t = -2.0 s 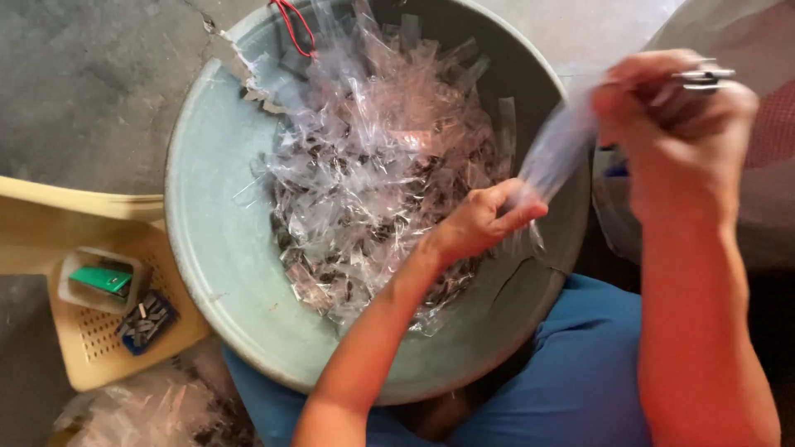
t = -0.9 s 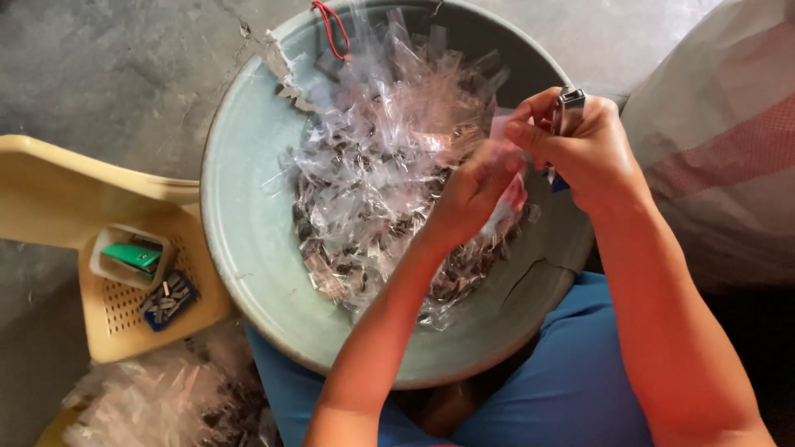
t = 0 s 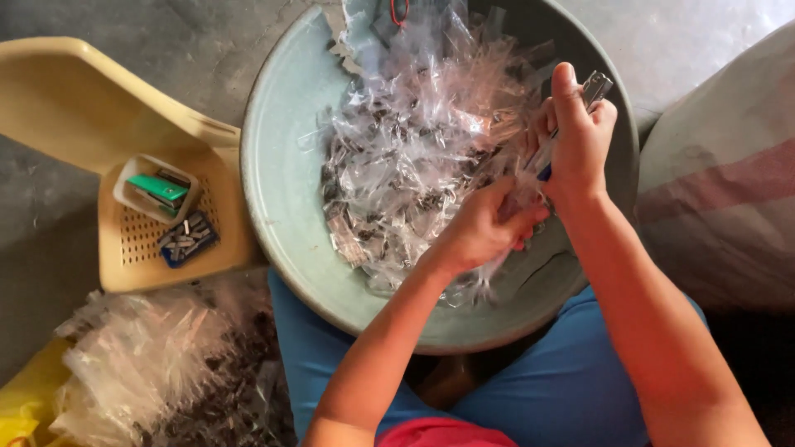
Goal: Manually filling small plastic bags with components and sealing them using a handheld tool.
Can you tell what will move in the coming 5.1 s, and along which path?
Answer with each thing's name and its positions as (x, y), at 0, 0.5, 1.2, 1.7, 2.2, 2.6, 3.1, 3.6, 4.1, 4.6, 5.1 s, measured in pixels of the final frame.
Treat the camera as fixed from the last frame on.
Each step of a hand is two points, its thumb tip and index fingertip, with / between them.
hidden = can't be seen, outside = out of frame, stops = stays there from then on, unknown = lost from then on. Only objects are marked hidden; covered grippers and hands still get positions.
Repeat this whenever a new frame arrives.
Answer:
blue and silver stapler: (568, 124) (534, 132) (448, 197) (657, 128) (726, 120) (624, 131) (633, 132) (597, 147) (724, 143) (656, 120) (573, 149)
bundle of narrow clear plastic packets: (523, 189) (91, 257) hidden hidden hidden hidden hidden hidden hidden hidden hidden
bundle of narrow clear plastic packets: hidden hidden hidden (571, 147) (603, 153) (548, 154) (554, 154) (537, 170) (627, 139) (579, 145) (507, 172)
left hand: (545, 211)/(535, 208) (150, 302)/(136, 298) (273, 206)/(243, 185) (524, 189)/(530, 148) (494, 110)/(486, 119) (507, 110)/(506, 108) (520, 157)/(529, 152) (523, 141)/(530, 116) (475, 194)/(484, 190) (508, 113)/(511, 115) (530, 213)/(507, 112)
right hand: (564, 66)/(563, 130) (498, 130)/(502, 148) (437, 206)/(432, 196) (601, 106)/(615, 94) (654, 104)/(665, 85) (569, 119)/(569, 90) (583, 126)/(571, 84) (546, 160)/(529, 118) (694, 108)/(705, 114) (593, 116)/(599, 86) (520, 172)/(532, 164)

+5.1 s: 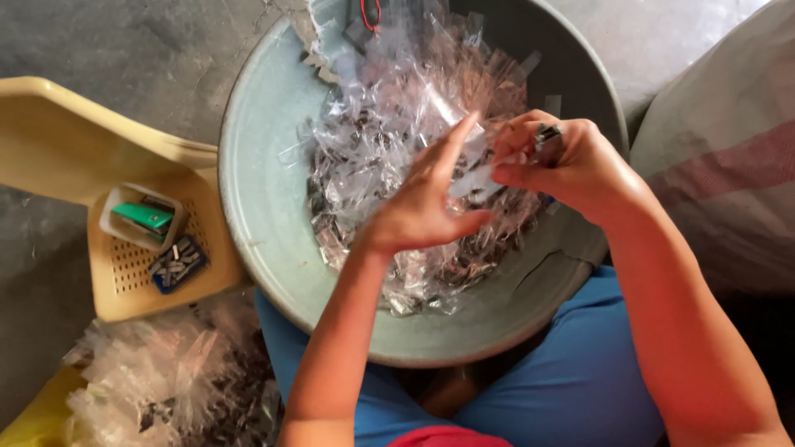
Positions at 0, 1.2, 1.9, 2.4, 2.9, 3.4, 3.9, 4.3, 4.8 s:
blue and silver stapler: (547, 149) (526, 130) (532, 123) (485, 130) (631, 120) (583, 126) (529, 136) (570, 120) (651, 88)
bundle of narrow clear plastic packets: (481, 178) (496, 192) (121, 378) hidden hidden hidden hidden hidden hidden
bundle of narrow clear plastic packets: hidden hidden hidden hidden (560, 124) (494, 157) (462, 172) (493, 151) (553, 128)
left hand: (504, 221)/(475, 115) (503, 209)/(505, 217) (147, 392)/(124, 415) (237, 167)/(193, 154) (460, 87)/(460, 83) (435, 87)/(430, 90) (458, 161)/(451, 161) (470, 170)/(503, 177) (498, 204)/(509, 190)
right hand: (494, 176)/(506, 168) (500, 85)/(523, 137) (521, 130)/(517, 120) (484, 139)/(478, 124) (584, 119)/(573, 117) (522, 119)/(518, 114) (477, 133)/(473, 127) (519, 122)/(507, 84) (597, 75)/(607, 75)

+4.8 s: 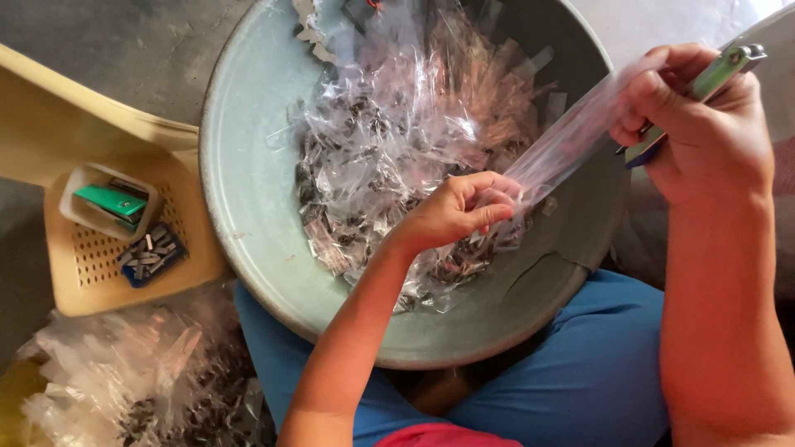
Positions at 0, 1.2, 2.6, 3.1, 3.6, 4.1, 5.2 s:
blue and silver stapler: (693, 99) (725, 179) (590, 143) (544, 150) (550, 123) (544, 128) (611, 171)
bundle of narrow clear plastic packets: (578, 134) (653, 129) (521, 180) (481, 147) (511, 190) (16, 318) hidden
left hand: (511, 210)/(521, 195) (429, 123)/(440, 105) (530, 184)/(546, 190) (484, 157)/(492, 194) (529, 218)/(529, 220) (70, 346)/(69, 344) (412, 48)/(379, 33)
right hand: (635, 81)/(645, 82) (715, 115)/(715, 105) (531, 144)/(535, 145) (520, 117)/(501, 108) (541, 67)/(544, 125) (520, 134)/(531, 146) (562, 172)/(554, 170)

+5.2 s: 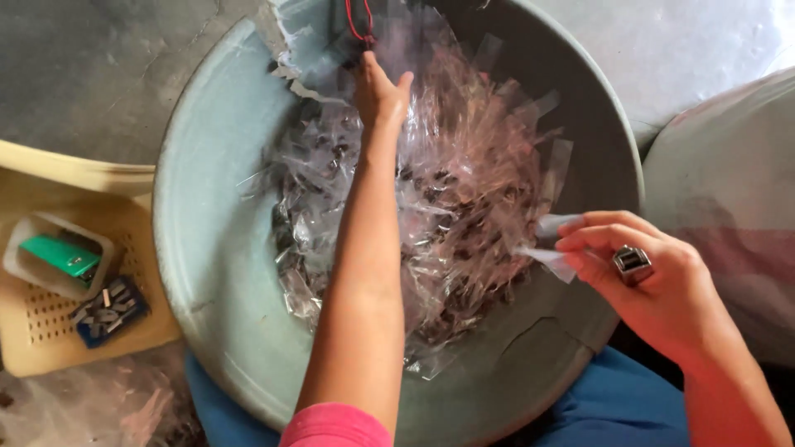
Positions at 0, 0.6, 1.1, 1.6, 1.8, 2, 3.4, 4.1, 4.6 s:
blue and silver stapler: (630, 264) (653, 275) (595, 266) (602, 266) (632, 240) (745, 279) (569, 227) (636, 184) (464, 259)
bundle of narrow clear plastic packets: (550, 248) (553, 262) (498, 271) (506, 278) (519, 265) (621, 252) (499, 230) (434, 289) (60, 440)
left hand: (408, 73)/(372, 54) (419, 141)/(416, 140) (461, 250)/(439, 204) (498, 287)/(476, 210) (530, 317)/(530, 255) (480, 259)/(480, 263) (499, 263)/(519, 278) (379, 377)/(387, 355) outside
right hand: (571, 257)/(561, 253) (570, 244)/(565, 247) (521, 259)/(516, 191) (530, 269)/(507, 213) (556, 234)/(564, 218) (703, 226)/(716, 209) (538, 194)/(543, 165) (663, 124)/(627, 173) (448, 276)/(471, 270)

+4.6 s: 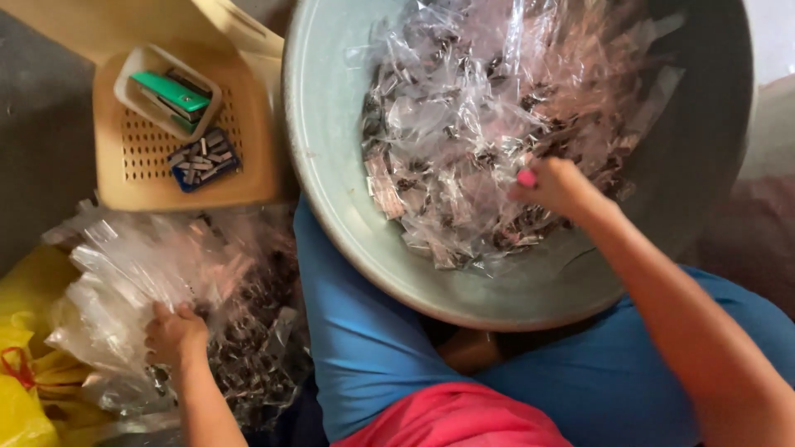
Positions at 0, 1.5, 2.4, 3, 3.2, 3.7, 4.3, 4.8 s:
blue and silver stapler: (530, 180) (793, 114) outside outside outside outside (791, 115) outside
bundle of narrow clear plastic packets: hidden (672, 110) (708, 110) (728, 97) (731, 67) (721, 95) (679, 131) (706, 139)
left hand: (178, 305)/(156, 304) (512, 160)/(482, 155) (480, 137)/(476, 129) (532, 40)/(479, 21) (546, 23)/(537, 32) (694, 100)/(667, 79) (704, 62)/(682, 60) (725, 104)/(692, 46)
right hand: (511, 195)/(535, 193) (724, 86)/(718, 75) (790, 71)/(772, 71) outside outside outside (726, 101)/(717, 59) (753, 125)/(736, 68)

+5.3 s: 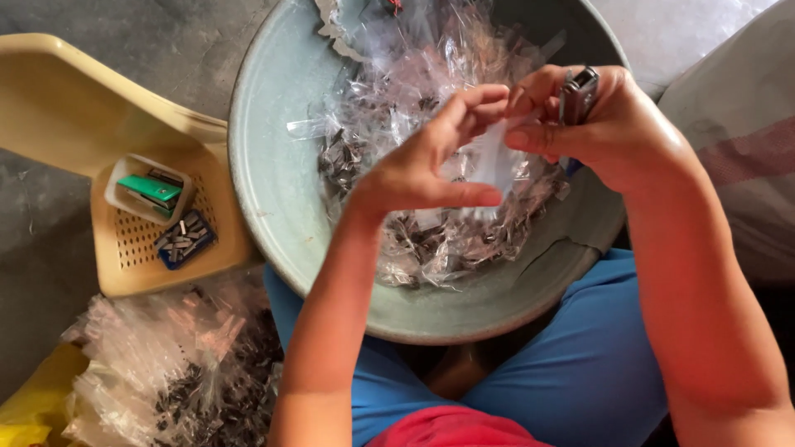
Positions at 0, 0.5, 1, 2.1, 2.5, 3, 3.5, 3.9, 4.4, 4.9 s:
blue and silver stapler: (575, 112) (592, 93) (536, 107) (568, 117) (639, 86) (579, 101) (577, 108) (581, 103) (594, 115) (604, 115)
bundle of narrow clear plastic packets: (494, 161) (511, 133) (506, 176) hidden hidden hidden hidden hidden hidden hidden
bundle of narrow clear plastic packets: hidden hidden hidden hidden (539, 95) (508, 125) (493, 140) (501, 113) (523, 153) (524, 155)
left hand: (501, 205)/(512, 94) (508, 147)/(510, 181) (513, 175)/(512, 202) (134, 282)/(141, 277) (429, 127)/(395, 103) (452, 84)/(449, 78) (456, 115)/(464, 113) (418, 108)/(465, 97) (518, 162)/(539, 175) (495, 170)/(525, 186)
right hand: (511, 141)/(522, 122) (564, 54)/(576, 37) (522, 46)/(526, 109) (533, 105)/(537, 101) (574, 75)/(572, 75) (517, 104)/(516, 80) (522, 100)/(521, 99) (524, 108)/(520, 78) (546, 127)/(515, 98) (553, 120)/(544, 110)

